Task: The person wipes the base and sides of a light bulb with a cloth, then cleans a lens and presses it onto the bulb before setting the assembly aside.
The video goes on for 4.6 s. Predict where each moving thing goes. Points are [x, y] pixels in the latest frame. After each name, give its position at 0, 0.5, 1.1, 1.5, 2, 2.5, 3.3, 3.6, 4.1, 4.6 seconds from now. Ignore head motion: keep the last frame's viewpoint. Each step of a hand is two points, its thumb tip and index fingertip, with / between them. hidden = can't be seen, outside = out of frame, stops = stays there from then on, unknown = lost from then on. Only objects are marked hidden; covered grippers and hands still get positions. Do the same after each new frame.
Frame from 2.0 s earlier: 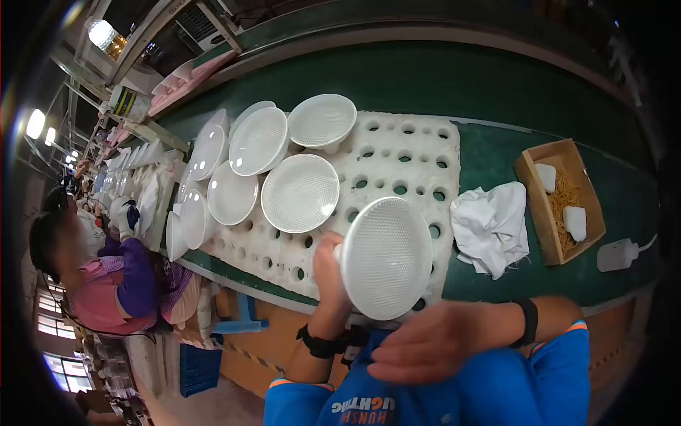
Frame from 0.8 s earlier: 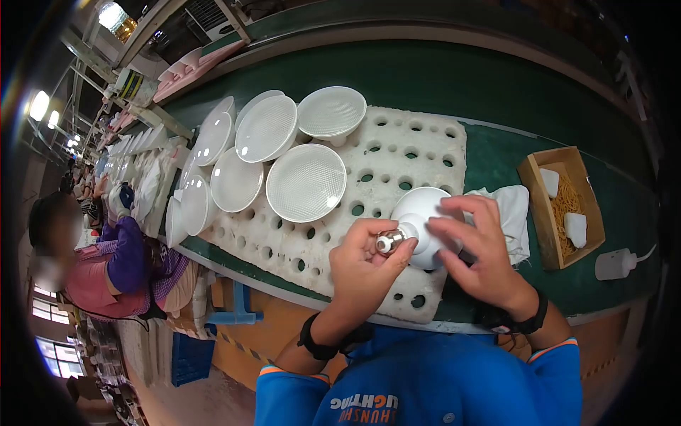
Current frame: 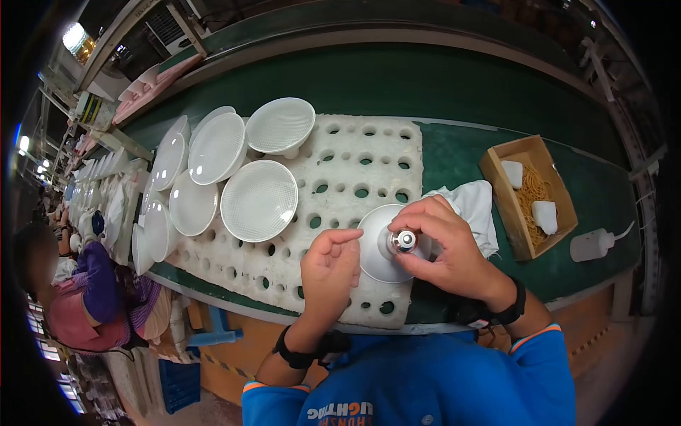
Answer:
white reflector light bulb: [392, 243] [403, 245] [405, 248] [442, 109] [442, 92] [415, 87] stops
white reflector light bulb: [140, 249] [140, 249] [140, 249] [140, 249] [140, 249] [140, 249] [137, 239] [125, 246] [296, 287] [388, 245]
left hand: [355, 240]/[359, 231] [339, 248]/[339, 238] [338, 250]/[337, 239] [344, 251]/[345, 242] [343, 252]/[345, 243] [309, 266]/[310, 259] [142, 235]/[130, 242] [134, 244]/[115, 256] [328, 317]/[282, 272] [398, 287]/[357, 213]
right hand: [402, 256]/[393, 227] [445, 251]/[434, 221] [444, 263]/[437, 237] [458, 80]/[458, 71] [433, 73]/[436, 57] [450, 283]/[434, 249] [447, 312]/[435, 276] [444, 316]/[428, 284] [418, 309]/[393, 242] [416, 240]/[400, 217]

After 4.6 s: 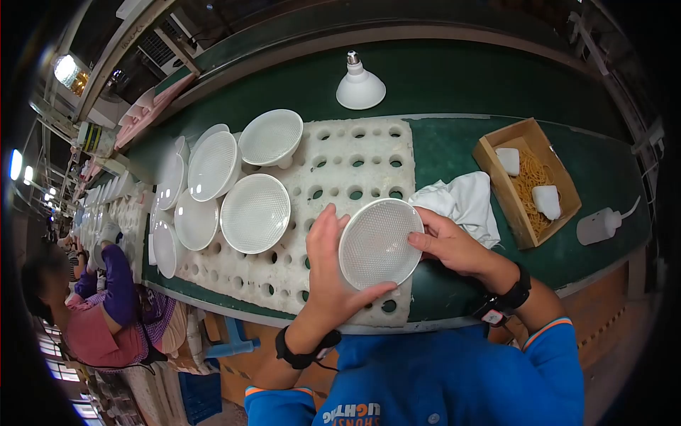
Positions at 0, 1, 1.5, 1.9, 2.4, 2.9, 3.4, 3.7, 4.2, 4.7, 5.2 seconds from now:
white reflector light bulb: [380, 245] [373, 220] [360, 248] [349, 237] [358, 236] [349, 240] [348, 240] [345, 242] [347, 248] stops
left hand: [392, 286]/[341, 217] [358, 252]/[349, 231] [298, 248]/[310, 263] [295, 237]/[308, 249] [293, 232]/[310, 241] [292, 232]/[308, 242] [293, 227]/[305, 240] [291, 227]/[303, 238] [295, 235]/[305, 246] [295, 239]/[305, 250] [295, 246]/[305, 256]
right hand: [407, 238]/[392, 216] [396, 233]/[383, 176] [400, 276]/[381, 208] [388, 268]/[365, 201] [395, 254]/[366, 197] [391, 261]/[356, 201] [379, 266]/[348, 199] [377, 270]/[347, 202] [381, 274]/[354, 215] [380, 274]/[350, 221] [379, 264]/[352, 232]

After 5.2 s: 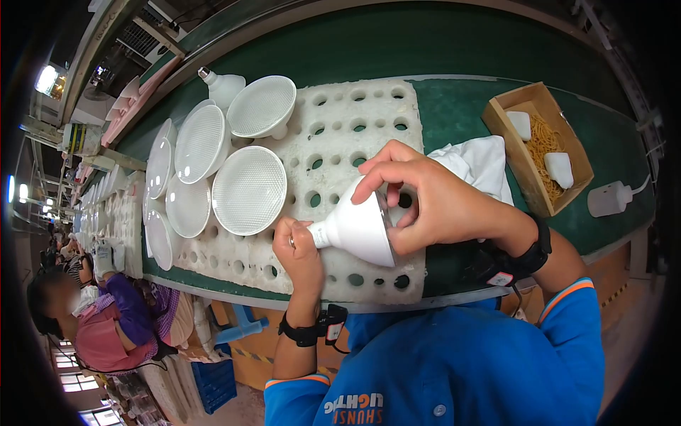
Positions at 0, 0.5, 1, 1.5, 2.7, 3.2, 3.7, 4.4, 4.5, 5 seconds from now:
white reflector light bulb: [358, 226] [359, 228] [360, 230] [361, 237] [364, 242] stops
left hand: [297, 223]/[308, 233] [296, 225]/[307, 235] [295, 227]/[308, 236] [296, 230]/[308, 238] [296, 236]/[308, 238] stops
right hand: [394, 240]/[361, 204] [395, 257]/[363, 214] [396, 247]/[357, 216] [401, 234]/[361, 217] [396, 237]/[362, 216] [403, 236]/[358, 208] [397, 239]/[365, 222] [401, 219]/[363, 214] [402, 218]/[363, 213] [408, 269]/[356, 209]

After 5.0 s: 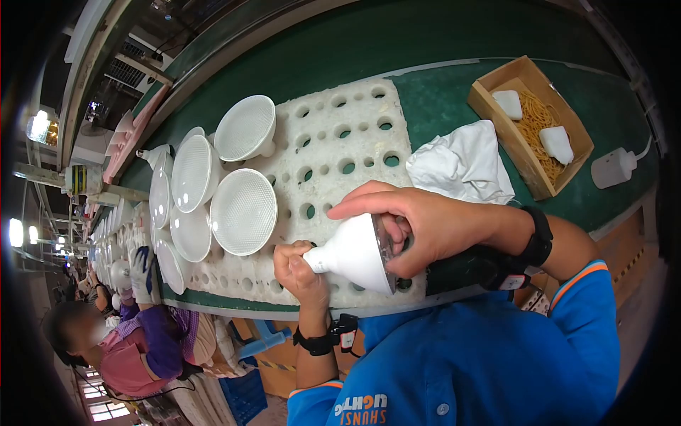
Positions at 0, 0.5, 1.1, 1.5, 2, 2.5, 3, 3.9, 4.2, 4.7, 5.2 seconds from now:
white reflector light bulb: [355, 253] [357, 252] [360, 253] [348, 263] [353, 255] [350, 253] [347, 246] [354, 260] [350, 236] [356, 259] [348, 264]
left hand: [292, 255]/[303, 250] [293, 258]/[303, 253] [291, 262]/[303, 255] [279, 246]/[301, 253] [282, 254]/[301, 252] [282, 252]/[301, 250] [279, 270]/[286, 251] [287, 257]/[301, 258] [283, 260]/[286, 247] [285, 262]/[296, 259] [278, 256]/[293, 261]
right hand: [396, 274]/[340, 220] [382, 222]/[340, 220] [384, 228]/[349, 214] [389, 282]/[333, 230] [374, 250]/[343, 224] [378, 244]/[338, 224] [391, 245]/[345, 187] [380, 233]/[348, 219] [388, 232]/[356, 186] [381, 218]/[346, 206] [388, 277]/[350, 221]

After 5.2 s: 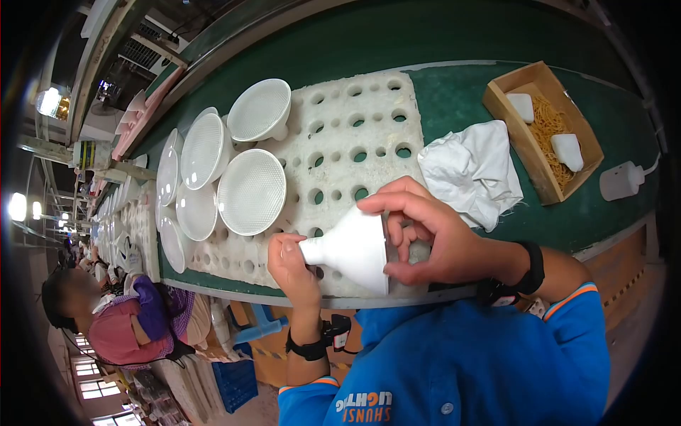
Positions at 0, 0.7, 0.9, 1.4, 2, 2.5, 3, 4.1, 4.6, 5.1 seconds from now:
left hand: [284, 237]/[298, 244] [280, 249]/[291, 241] [285, 252]/[293, 244] [287, 245]/[298, 250] [284, 233]/[303, 237] [291, 218]/[309, 225] [291, 218]/[309, 225] [294, 223]/[311, 230] stops
right hand: [393, 265]/[360, 205] [397, 264]/[351, 199] [397, 256]/[354, 211] [387, 262]/[346, 222] [374, 226]/[347, 209] [380, 258]/[347, 222] [378, 244]/[354, 227] [376, 249]/[356, 234] [376, 243]/[356, 234] [374, 250]/[353, 235]

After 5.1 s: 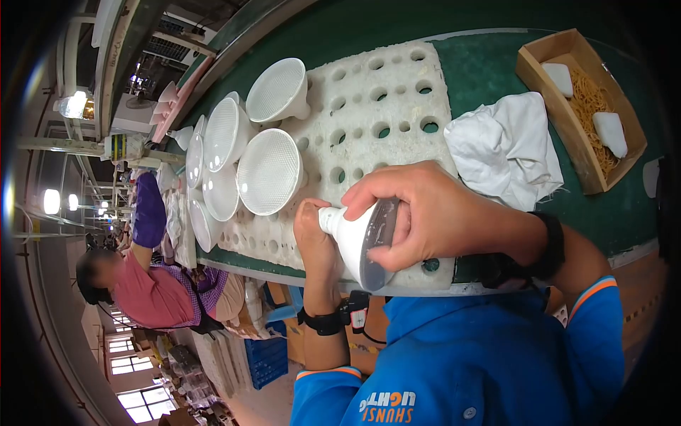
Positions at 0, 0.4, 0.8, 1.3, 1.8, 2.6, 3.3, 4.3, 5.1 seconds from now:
white reflector light bulb: [364, 236] [364, 238] [365, 236] [361, 243] [363, 238] [359, 234] [360, 239] [351, 258] [356, 254]
left hand: [313, 203]/[329, 209] [313, 205]/[329, 210] [311, 208]/[328, 214] [305, 214]/[320, 220] [306, 208]/[327, 212] [308, 215]/[324, 217] [295, 217]/[321, 218] [303, 222]/[316, 227] [297, 220]/[316, 221]
right hand: [380, 236]/[357, 217] [380, 232]/[359, 225] [394, 219]/[360, 218] [400, 209]/[355, 210] [387, 263]/[346, 215] [394, 261]/[350, 210] [393, 251]/[358, 219] [379, 234]/[347, 221] [394, 212]/[361, 213]

